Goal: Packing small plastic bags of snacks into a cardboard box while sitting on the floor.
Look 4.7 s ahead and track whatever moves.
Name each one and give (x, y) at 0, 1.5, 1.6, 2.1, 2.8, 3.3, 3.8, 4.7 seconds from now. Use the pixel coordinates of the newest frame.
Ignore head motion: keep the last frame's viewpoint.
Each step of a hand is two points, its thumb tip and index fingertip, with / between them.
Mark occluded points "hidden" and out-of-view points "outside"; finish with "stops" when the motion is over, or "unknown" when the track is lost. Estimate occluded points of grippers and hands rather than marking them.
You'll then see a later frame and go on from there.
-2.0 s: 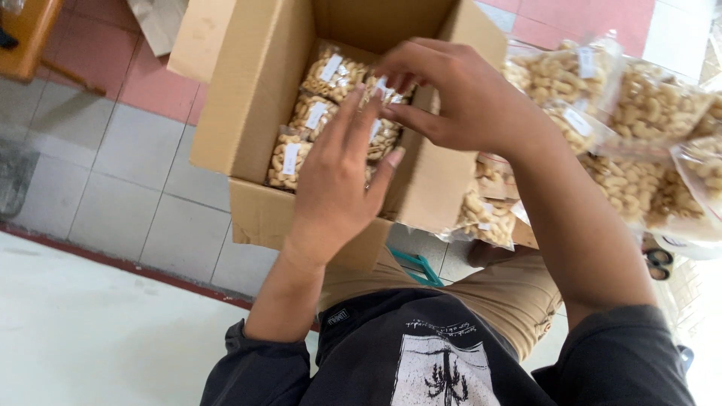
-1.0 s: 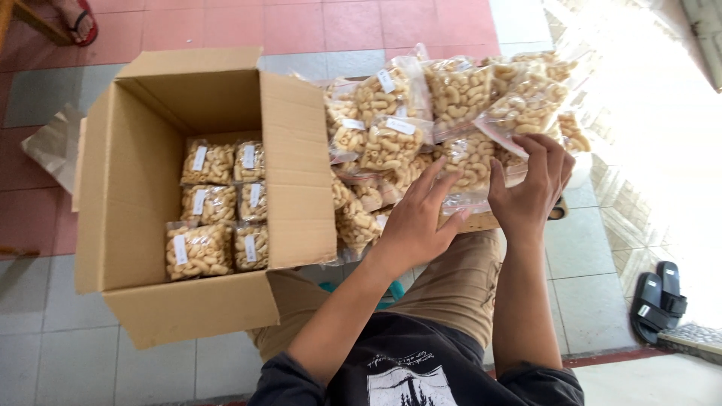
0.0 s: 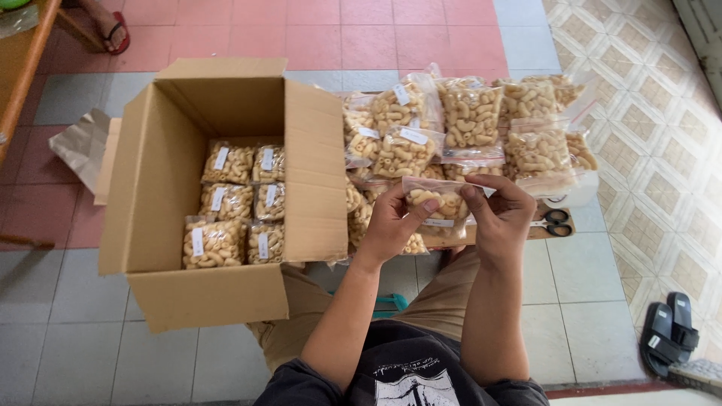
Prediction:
clear bag of macaroni snacks: (438, 208) (399, 206) (400, 206) (398, 207) (398, 218) (408, 204) stops
left hand: (435, 209)/(433, 199) (370, 200)/(371, 200) (370, 201)/(371, 200) (372, 198)/(369, 199) (372, 197)/(369, 195) (390, 206)/(379, 179) (405, 215)/(375, 168) (406, 215)/(392, 187)
right hand: (460, 190)/(467, 179) (415, 192)/(431, 168) (416, 191)/(436, 166) (424, 184)/(445, 169) (380, 241)/(392, 193) (396, 212)/(420, 178) (418, 182)/(415, 172) (435, 174)/(427, 209)

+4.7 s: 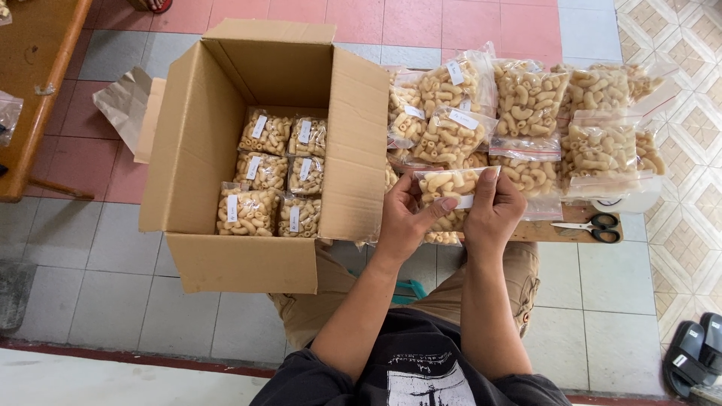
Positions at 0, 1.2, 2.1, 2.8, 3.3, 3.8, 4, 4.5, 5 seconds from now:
left hand: (456, 207)/(443, 176) (453, 202)/(440, 176) (451, 203)/(437, 173) (457, 217)/(442, 175) (455, 214)/(439, 173) (447, 203)/(434, 174) (445, 202)/(431, 174) (443, 201)/(430, 173) (439, 196)/(428, 169)
right hand: (494, 167)/(478, 203) (479, 180)/(481, 156) (478, 176)/(474, 159) (490, 178)/(481, 164) (478, 179)/(475, 171) (475, 181)/(472, 165) (465, 182)/(471, 160) (459, 194)/(473, 161) (464, 192)/(471, 165)

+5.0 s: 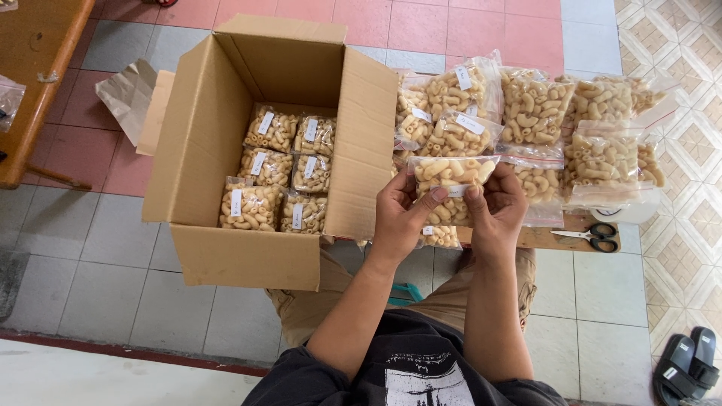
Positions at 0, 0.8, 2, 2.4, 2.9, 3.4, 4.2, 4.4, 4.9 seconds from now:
clear bag of macaroni snacks: (451, 187) (432, 177) (255, 153) (259, 153) (256, 160) (255, 159) (261, 163) stops
left hand: (448, 196)/(438, 170) (426, 196)/(411, 166) (234, 183)/(231, 176) (231, 180)/(226, 172) (233, 182)/(231, 171) (225, 183)/(225, 168) (362, 177)/(348, 137) (439, 212)/(433, 171) (468, 258)/(468, 240)
right hand: (473, 193)/(479, 167) (452, 181)/(462, 153) (231, 144)/(248, 127) (258, 153)/(254, 129) (258, 162)/(247, 132) (253, 159)/(242, 133) (353, 109)/(346, 72) (447, 137)/(452, 104) (469, 230)/(474, 218)

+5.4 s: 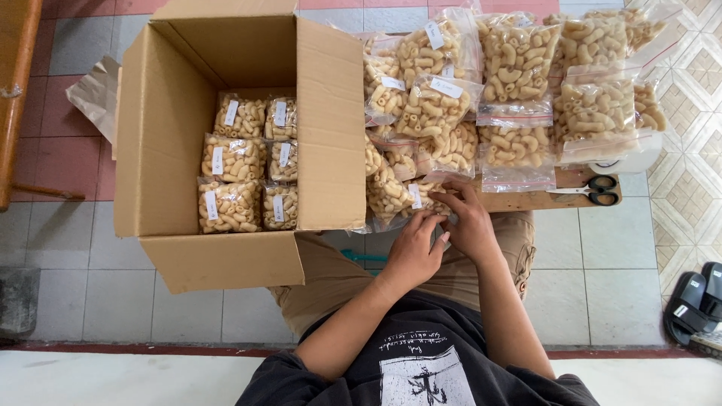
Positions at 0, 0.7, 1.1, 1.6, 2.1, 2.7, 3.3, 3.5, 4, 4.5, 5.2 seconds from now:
clear bag of macaroni snacks: (426, 197) (453, 203) (435, 208) (430, 215) (433, 221) (438, 215) (432, 221) (432, 220) (438, 216) (446, 218) (445, 214)
left hand: (445, 233)/(444, 218) (452, 219)/(453, 223) (418, 212)/(419, 184) (423, 221)/(423, 209) (424, 211)/(427, 211) (417, 205)/(421, 212) (418, 202)/(417, 188) (414, 197)/(413, 203) (440, 226)/(425, 203) (447, 233)/(433, 203) (446, 231)/(432, 197)
right hand: (443, 219)/(431, 195) (473, 230)/(487, 210) (469, 216)/(481, 205) (445, 200)/(453, 196) (437, 212)/(445, 203) (449, 199)/(472, 177) (424, 239)/(431, 203) (422, 244)/(433, 198) (459, 213)/(456, 195) (473, 189)/(474, 205) (457, 193)/(468, 181)

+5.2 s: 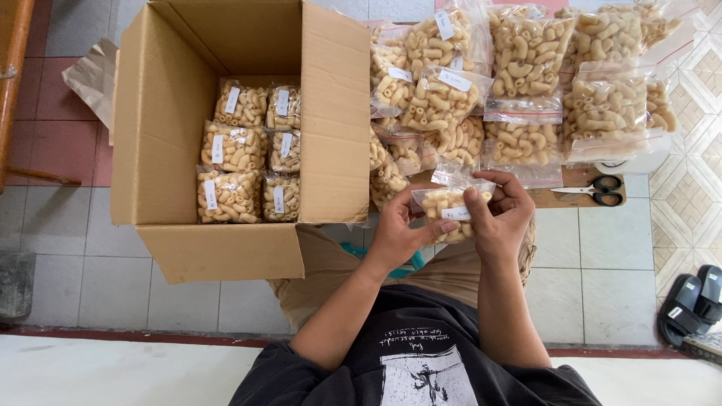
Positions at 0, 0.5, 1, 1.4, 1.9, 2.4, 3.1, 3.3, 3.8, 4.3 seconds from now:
clear bag of macaroni snacks: (451, 210) (448, 203) (447, 197) (445, 199) (426, 182) (332, 153) (244, 90) (245, 104) (236, 105) (236, 109)
left hand: (455, 228)/(442, 192) (447, 218)/(434, 180) (445, 217)/(432, 187) (444, 222)/(430, 193) (416, 225)/(388, 174) (289, 204)/(243, 144) (223, 175)/(191, 154) (212, 174)/(193, 154) (200, 170)/(186, 153) (199, 170)/(187, 155)
right hand: (468, 189)/(479, 177) (482, 187)/(472, 173) (466, 203)/(472, 169) (469, 196)/(467, 181) (433, 198)/(439, 165) (312, 176)/(314, 116) (204, 80)/(214, 55) (206, 93)/(213, 78) (213, 114)/(204, 77) (219, 117)/(202, 87)

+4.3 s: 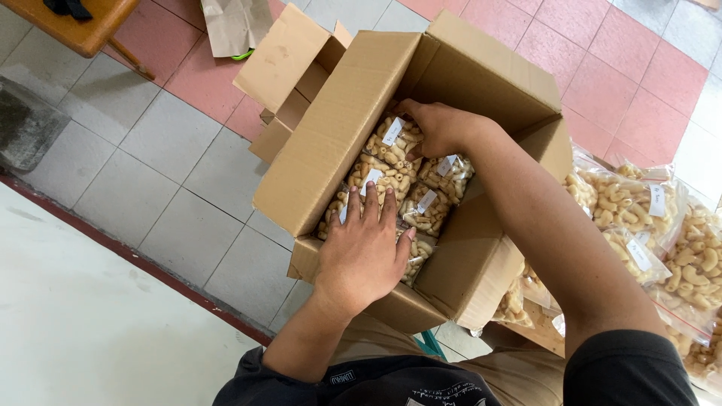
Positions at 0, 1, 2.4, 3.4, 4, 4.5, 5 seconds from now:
clear bag of macaroni snacks: hidden hidden (644, 342) outside outside outside outside
left hand: (409, 234)/(386, 198) (506, 269)/(493, 206) outside outside/(681, 388) outside/(676, 363) outside outside/(694, 400)
right hand: (412, 161)/(405, 119) (506, 213)/(511, 165) (623, 358)/(632, 358) (713, 396)/(713, 388) outside outside outside

